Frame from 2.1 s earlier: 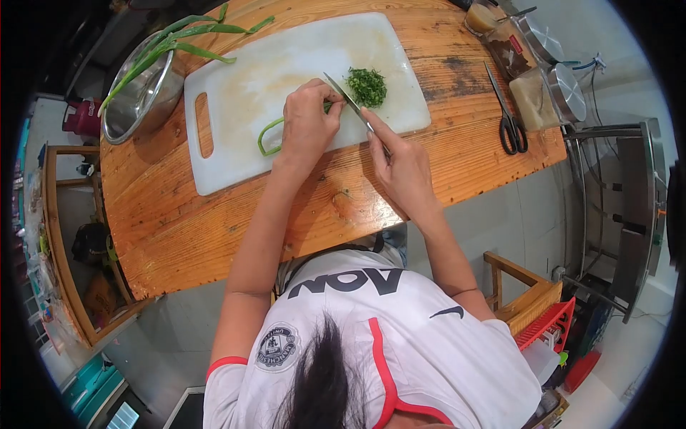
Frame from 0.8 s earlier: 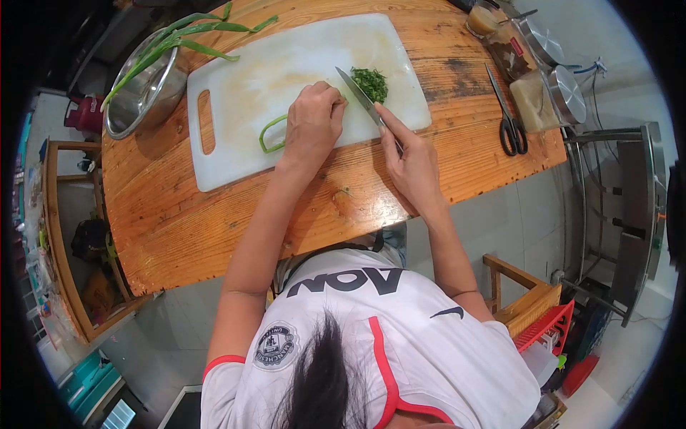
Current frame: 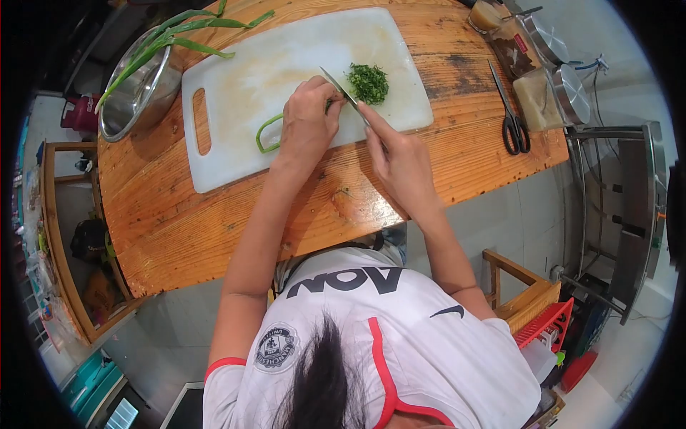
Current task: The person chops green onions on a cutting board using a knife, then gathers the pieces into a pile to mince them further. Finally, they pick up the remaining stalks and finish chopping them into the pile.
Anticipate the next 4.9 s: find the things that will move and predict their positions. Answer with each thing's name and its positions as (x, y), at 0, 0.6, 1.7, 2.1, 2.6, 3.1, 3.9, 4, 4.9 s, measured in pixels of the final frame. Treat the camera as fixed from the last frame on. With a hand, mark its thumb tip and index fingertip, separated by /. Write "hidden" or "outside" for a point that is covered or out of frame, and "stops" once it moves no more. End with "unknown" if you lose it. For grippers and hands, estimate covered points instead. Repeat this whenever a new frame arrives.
right hand: (367, 132)/(361, 105) (380, 133)/(374, 107) (380, 135)/(375, 109) (376, 139)/(371, 108) (371, 142)/(365, 111) (375, 129)/(369, 103) (367, 131)/(361, 104) (371, 131)/(365, 105) (371, 136)/(364, 109)

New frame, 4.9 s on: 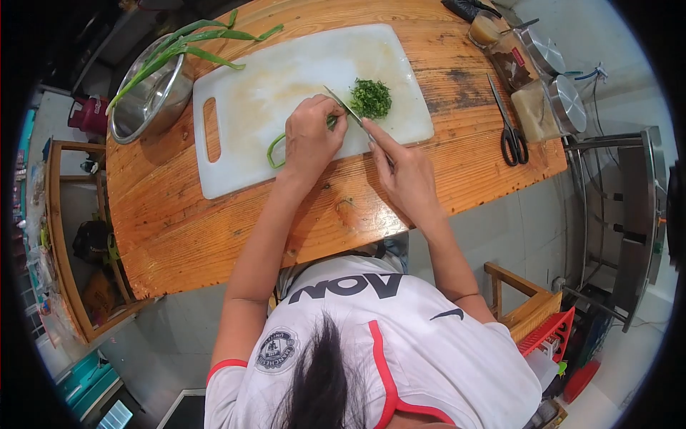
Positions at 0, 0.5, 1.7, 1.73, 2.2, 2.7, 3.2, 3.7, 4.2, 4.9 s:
kitchen knife: (358, 120) (358, 119) (384, 110) (383, 110) (391, 114) (398, 119) (428, 136) (436, 130) (426, 124) (404, 105)
bunch of thin leafy green stalks: (277, 143) (271, 145) (261, 121) (260, 121) (270, 129) stops
left hand: (340, 116)/(339, 114) (338, 123)/(335, 119) (301, 105)/(303, 90) (302, 105)/(303, 90) (313, 105)/(312, 80) (392, 142)/(403, 110) (380, 132)/(389, 92) (365, 94)/(370, 88) (369, 86)/(369, 84) (365, 135)/(410, 109)
right hand: (375, 149)/(368, 123) (374, 144)/(368, 119) (396, 135)/(412, 120) (395, 136)/(411, 120) (403, 140)/(420, 124) (408, 143)/(425, 126) (440, 166)/(459, 148) (447, 161)/(455, 148) (441, 150)/(441, 138) (430, 119)/(415, 111)

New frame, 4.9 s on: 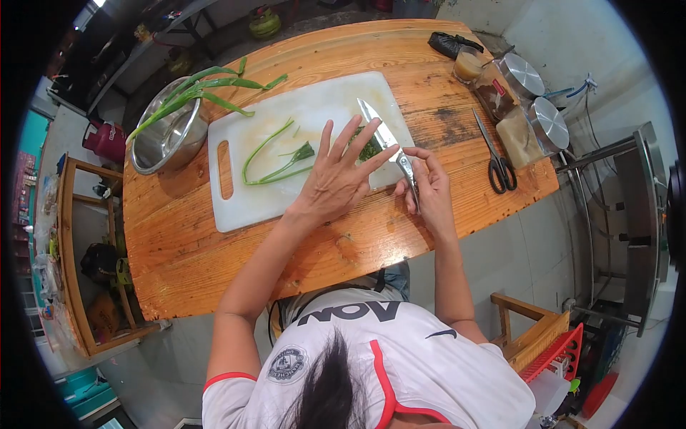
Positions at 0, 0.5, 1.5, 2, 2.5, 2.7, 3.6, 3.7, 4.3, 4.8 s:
kitchen knife: (392, 147) (403, 167) (415, 163) (414, 162) (415, 163) (414, 162) (407, 169) stops
bunch of thin leafy green stalks: (275, 172) (275, 172) (275, 172) (275, 172) (275, 172) (275, 172) (273, 176) (271, 177) (268, 143) (277, 156)
small thin green stalk piece: (296, 131) (296, 131) (296, 131) (296, 131) (293, 126) (300, 129) hidden hidden (272, 121) hidden
left hand: (359, 176)/(396, 150) (351, 164)/(387, 133) (366, 134)/(367, 130) (286, 145)/(287, 138) (282, 139)/(279, 138) (292, 139)/(288, 136) (274, 176)/(271, 171) (272, 185)/(268, 181) (263, 150)/(262, 145) (264, 112)/(263, 109)
right hand: (415, 158)/(402, 152) (428, 174)/(414, 169) (435, 185)/(429, 175) (434, 185)/(428, 175) (433, 185)/(429, 175) (433, 185)/(429, 175) (424, 191)/(421, 179) stops

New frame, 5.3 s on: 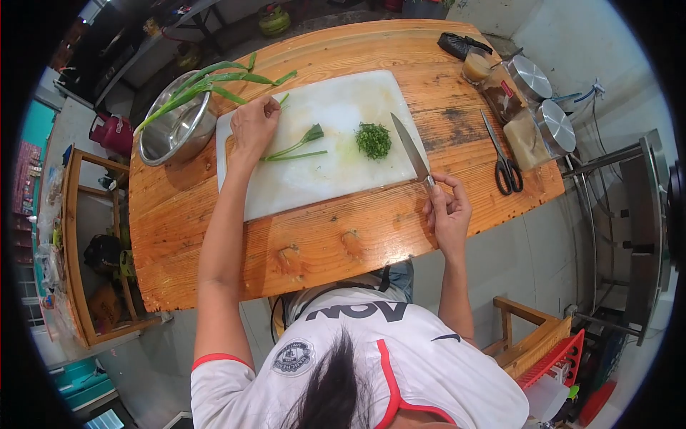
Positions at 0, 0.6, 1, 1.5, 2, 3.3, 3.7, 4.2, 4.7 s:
kitchen knife: (418, 164) (418, 166) (411, 164) (327, 125) (331, 121) (328, 122) (329, 123) (383, 108) (350, 198)
bunch of thin leafy green stalks: (286, 151) (286, 151) (286, 151) (286, 151) (286, 151) (286, 151) (286, 151) (296, 138) (285, 132)
small thin green stalk piece: hidden hidden hidden (308, 176) (321, 167) (328, 158) (323, 159) hidden hidden
left hand: (276, 112)/(274, 108) (278, 113)/(278, 111) (283, 117)/(281, 116) (320, 158)/(320, 159) (325, 152)/(329, 156) (331, 166)/(327, 158) (321, 168)/(318, 164) (301, 154)/(300, 152) (265, 134)/(265, 128)
right hand: (433, 187)/(432, 175) (431, 189)/(431, 177) (407, 194)/(413, 178) (329, 158)/(334, 146) (332, 151)/(335, 152) (330, 156)/(331, 160) (331, 156)/(330, 161) (379, 131)/(367, 133) (369, 213)/(365, 197)

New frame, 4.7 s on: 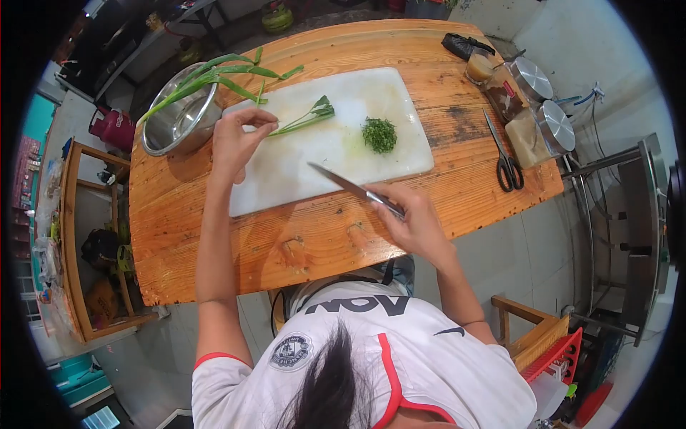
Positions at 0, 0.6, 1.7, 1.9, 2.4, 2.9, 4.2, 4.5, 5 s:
kitchen knife: (357, 190) (363, 165) (378, 169) (376, 168) (380, 161) (374, 168) stops
small thin green stalk piece: hidden (306, 157) (350, 146) (350, 145) (350, 144) (349, 142) hidden (349, 144) (348, 145)
left hand: (273, 126)/(272, 120) (303, 159)/(302, 154) (344, 148)/(346, 143) stops
right hand: (376, 204)/(372, 189) (377, 187)/(373, 163) (392, 196)/(388, 170) (391, 197)/(386, 172) (392, 189)/(387, 163) (389, 194)/(383, 169) (388, 186)/(383, 161) (388, 191)/(382, 169) (384, 186)/(379, 162)

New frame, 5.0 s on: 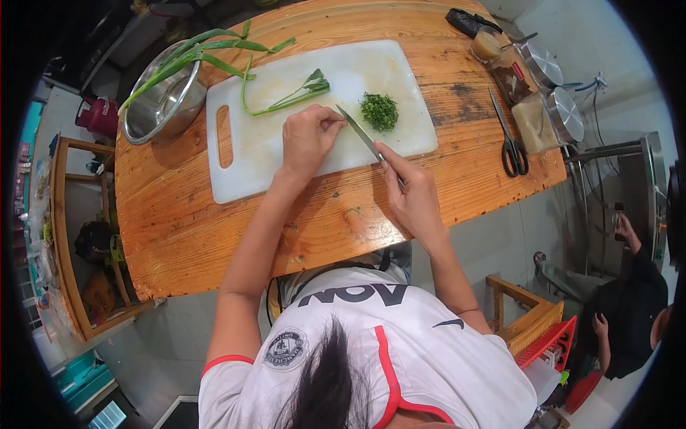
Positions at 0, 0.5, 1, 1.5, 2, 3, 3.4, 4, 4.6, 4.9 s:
kitchen knife: (371, 146) (370, 140) (364, 144) (362, 142) (361, 142) (366, 145) (373, 145) (377, 146) (372, 154) (382, 154)
left hand: (342, 123)/(340, 118) (341, 125)/(339, 120) (339, 122)/(337, 119) (340, 123)/(336, 118) (338, 123)/(335, 118) (334, 127)/(334, 120) (337, 124)/(332, 122) (341, 128)/(337, 126) (339, 137)/(338, 133) (341, 135)/(340, 129)
right hand: (385, 169)/(379, 142) (386, 160)/(380, 138) (378, 170)/(372, 145) (375, 169)/(369, 144) (374, 168)/(368, 144) (382, 167)/(376, 145) (388, 167)/(382, 145) (392, 166)/(386, 146) (391, 175)/(384, 156) (400, 174)/(394, 154)

